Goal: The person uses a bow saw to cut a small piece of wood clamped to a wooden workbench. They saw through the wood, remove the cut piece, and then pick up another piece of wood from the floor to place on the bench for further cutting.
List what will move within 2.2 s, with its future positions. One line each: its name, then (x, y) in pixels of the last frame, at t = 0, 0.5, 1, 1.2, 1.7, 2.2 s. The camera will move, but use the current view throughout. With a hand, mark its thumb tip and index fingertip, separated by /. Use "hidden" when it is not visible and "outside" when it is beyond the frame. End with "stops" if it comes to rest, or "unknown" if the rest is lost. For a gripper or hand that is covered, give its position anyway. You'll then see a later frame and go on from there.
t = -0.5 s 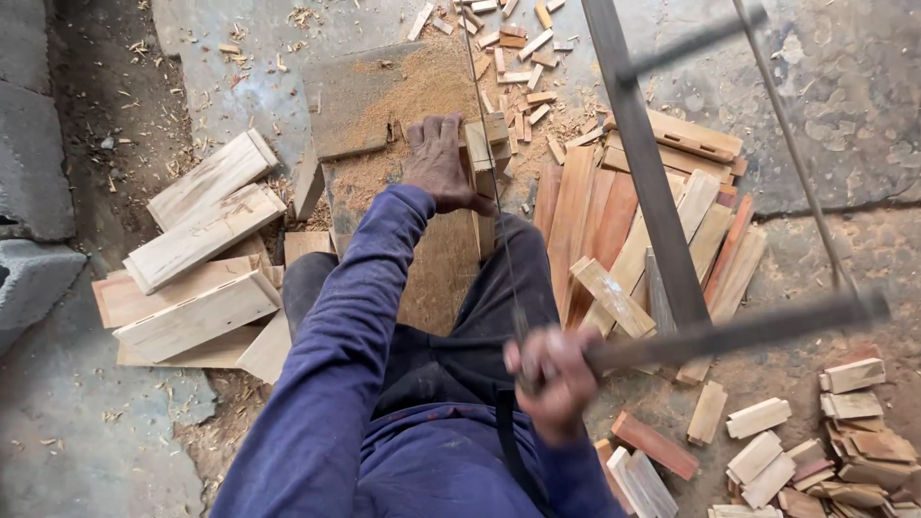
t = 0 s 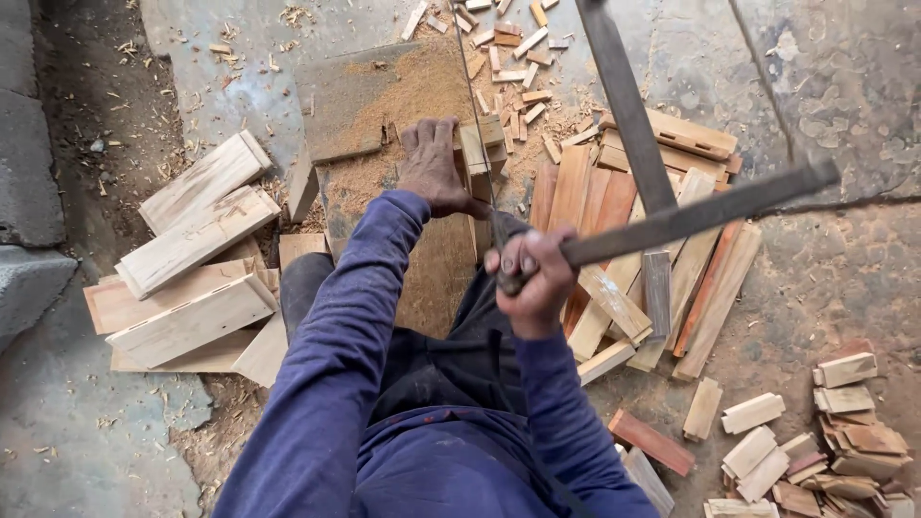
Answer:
wooden-framed bow saw: (607, 43) (612, 40) (642, 174) (623, 92) (591, 19) (646, 166)
right hand: (535, 234)/(545, 256) (535, 238)/(545, 255) (585, 436)/(595, 448) (551, 317)/(563, 331) (533, 215)/(540, 217) (602, 447)/(612, 455)

